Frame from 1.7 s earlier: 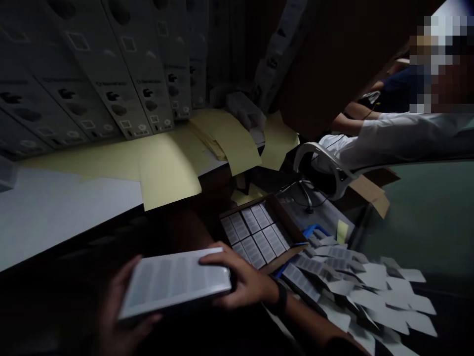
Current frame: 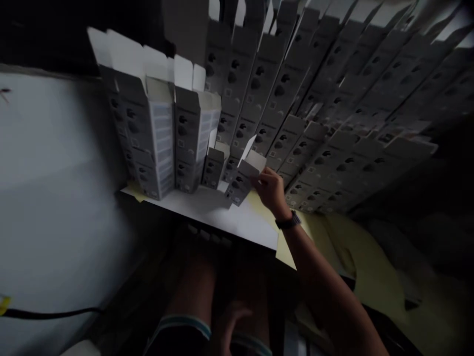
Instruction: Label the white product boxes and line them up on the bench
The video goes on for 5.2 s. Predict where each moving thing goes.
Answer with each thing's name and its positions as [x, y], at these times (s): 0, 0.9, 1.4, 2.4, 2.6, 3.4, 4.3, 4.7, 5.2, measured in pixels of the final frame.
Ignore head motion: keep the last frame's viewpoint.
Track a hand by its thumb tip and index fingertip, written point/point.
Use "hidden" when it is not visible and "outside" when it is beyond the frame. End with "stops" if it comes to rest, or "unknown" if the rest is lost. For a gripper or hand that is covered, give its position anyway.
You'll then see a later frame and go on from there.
white product box: [245, 176] outside outside outside outside [240, 216] stops
left hand: [253, 339]/[247, 301] outside/[258, 352] outside outside outside/[252, 344] [251, 214]/[244, 206] [326, 260]/[311, 261] [326, 257]/[310, 259] [320, 258]/[308, 257]
right hand: [251, 180]/[258, 192] outside [311, 350]/[284, 322] outside outside/[279, 335] [315, 273]/[308, 276] [321, 263]/[313, 269] [317, 262]/[309, 267] [315, 264]/[309, 270]

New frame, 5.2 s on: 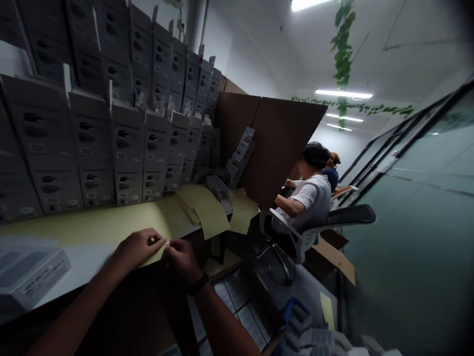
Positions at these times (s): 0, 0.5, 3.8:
left hand: [166, 239]/[161, 245] [134, 274]/[134, 279] unknown
right hand: [164, 247]/[165, 255] [160, 272]/[158, 263] unknown

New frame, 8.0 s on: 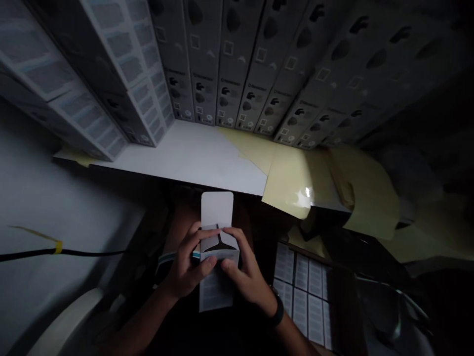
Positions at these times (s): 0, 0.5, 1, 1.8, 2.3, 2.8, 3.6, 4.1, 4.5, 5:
white product box: [217, 269] [214, 280] [220, 281] [227, 306] [220, 305] [220, 307] [212, 306] [214, 169] [214, 155] [214, 155]
left hand: [215, 255]/[219, 235] [212, 277]/[217, 245] [215, 269]/[221, 243] [227, 283]/[235, 271] [216, 274]/[217, 270] unknown

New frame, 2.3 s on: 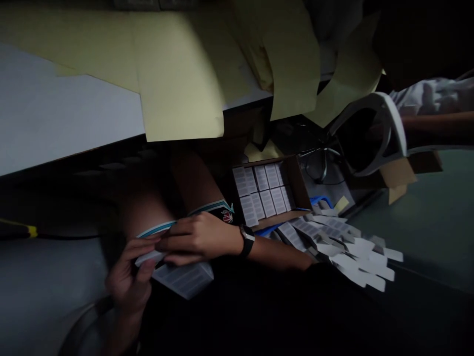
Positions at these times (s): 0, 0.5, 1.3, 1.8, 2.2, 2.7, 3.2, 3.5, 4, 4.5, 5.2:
white product box: [178, 271] [170, 280] [173, 276] outside outside outside outside outside outside outside outside
right hand: [165, 264]/[156, 245] [151, 265]/[157, 264] [159, 273]/[161, 265] [202, 120]/[213, 103] [201, 115]/[216, 98] [216, 101]/[217, 111] [213, 99]/[211, 113] [213, 101]/[214, 117] [185, 142]/[168, 121] outside outside

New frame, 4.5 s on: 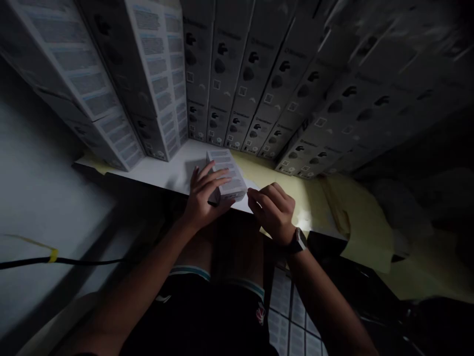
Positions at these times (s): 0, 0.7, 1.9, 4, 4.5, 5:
white product box: [226, 176] [226, 175] [250, 294] hidden hidden hidden
white product box: [139, 59] [139, 59] hidden [191, 56] [224, 313] [229, 326]
right hand: [251, 196]/[247, 196] [237, 199]/[236, 200] outside/[288, 317] unknown

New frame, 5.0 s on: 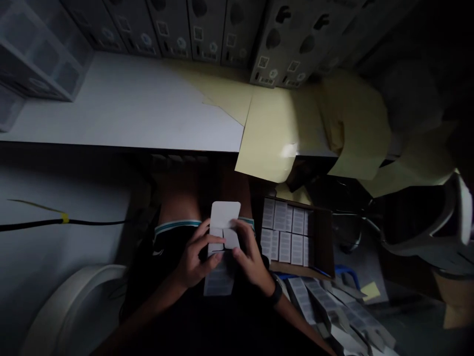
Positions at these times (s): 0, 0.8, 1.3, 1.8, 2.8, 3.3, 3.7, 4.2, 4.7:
white product box: [221, 257] [218, 260] [216, 264] [153, 129] [146, 90] stops
left hand: [220, 252]/[224, 242] [215, 239]/[214, 238] [213, 258]/[216, 248] [104, 75]/[80, 63] [284, 135]/[276, 137] [283, 137]/[273, 138] [281, 133]/[269, 138] stops
right hand: [235, 247]/[234, 219] [223, 245]/[216, 232] [228, 259]/[212, 239] [294, 167]/[282, 173] [290, 139]/[281, 139] [290, 137]/[278, 141] [292, 135]/[280, 141] [292, 133]/[280, 142] [289, 134]/[283, 150]

